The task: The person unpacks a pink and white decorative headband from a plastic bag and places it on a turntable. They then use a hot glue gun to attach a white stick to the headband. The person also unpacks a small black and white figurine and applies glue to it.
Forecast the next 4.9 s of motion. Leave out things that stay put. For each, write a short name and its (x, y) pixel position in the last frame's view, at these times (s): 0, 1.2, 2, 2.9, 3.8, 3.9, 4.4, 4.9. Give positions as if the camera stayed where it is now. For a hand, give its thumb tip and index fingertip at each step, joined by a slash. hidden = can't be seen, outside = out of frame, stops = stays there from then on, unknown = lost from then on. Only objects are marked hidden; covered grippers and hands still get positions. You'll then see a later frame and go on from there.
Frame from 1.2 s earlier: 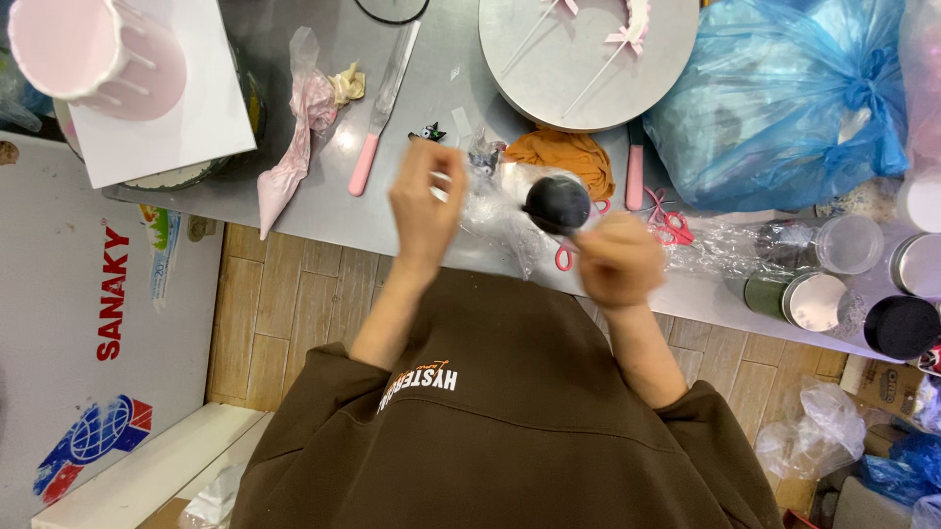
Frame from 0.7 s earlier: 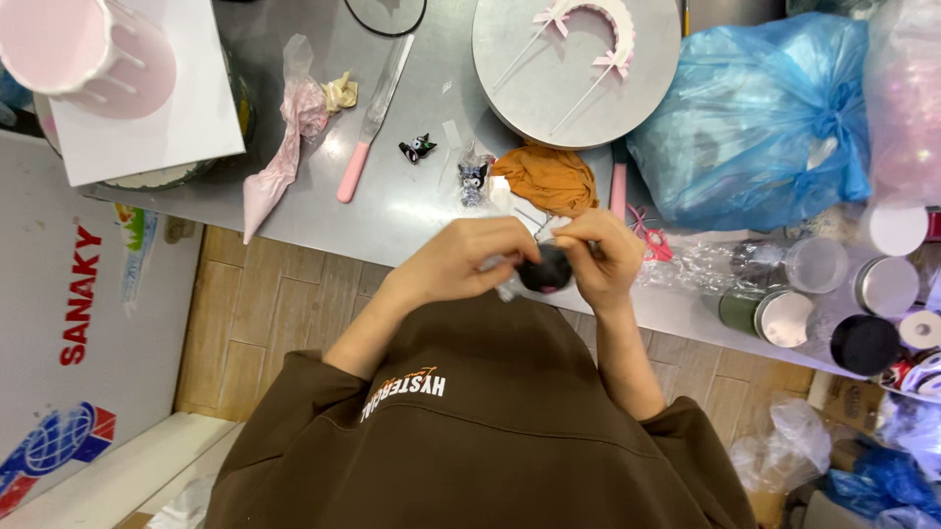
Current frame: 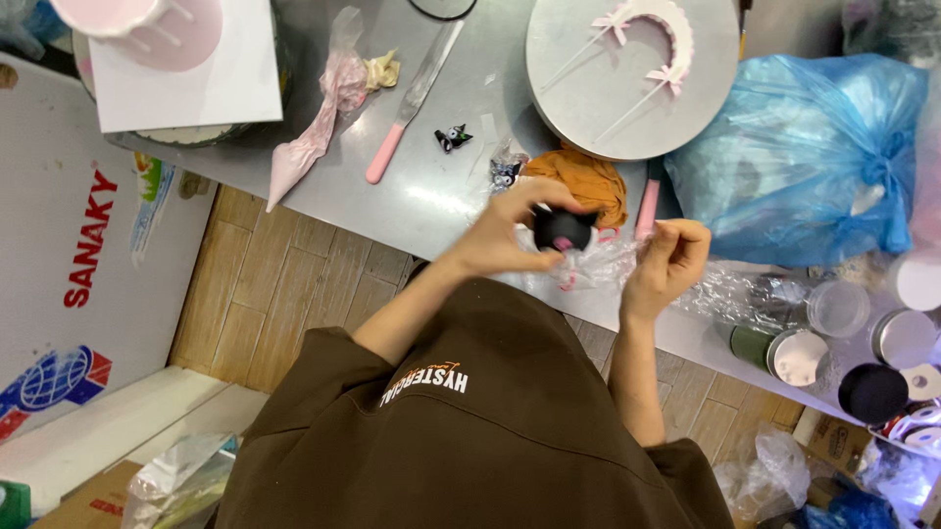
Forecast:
black and white big-headed figurine: (562, 229) outside outside outside (434, 64) (464, 100) (483, 338) hidden
left hand: (559, 260)/(576, 212) (531, 1)/outside outside outside (434, 88)/(423, 46) (463, 128)/(456, 72) (449, 355)/(511, 326) outside
right hand: (661, 227)/(653, 235) outside outside outside (655, 131)/(662, 113) (642, 216)/(647, 202) (560, 390)/(569, 380) (476, 527)/(492, 519)

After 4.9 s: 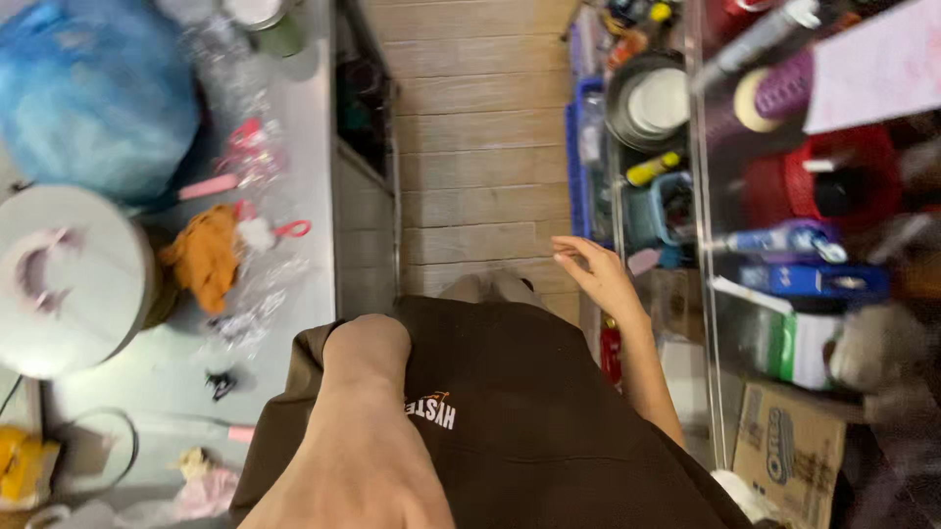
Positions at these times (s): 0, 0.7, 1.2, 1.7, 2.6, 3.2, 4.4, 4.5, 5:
black and white big-headed figurine: hidden hidden (568, 197) (545, 164) (444, 110) (413, 86) (262, 442) (249, 459) (193, 459)
left hand: outside (543, 337)/(616, 283) (573, 228)/(559, 169) (543, 176)/(533, 151) (430, 117)/(443, 103) (414, 112)/(391, 82) (263, 426)/(262, 451) (249, 441)/(243, 472) (201, 442)/(203, 466)
right hand: (557, 259)/(556, 240) (703, 240)/(704, 225) (724, 162)/(718, 146) (735, 183)/(730, 162) (831, 205)/(827, 193) (727, 157)/(702, 141) (366, 218)/(341, 223) (361, 242)/(338, 249) (340, 347)/(321, 351)

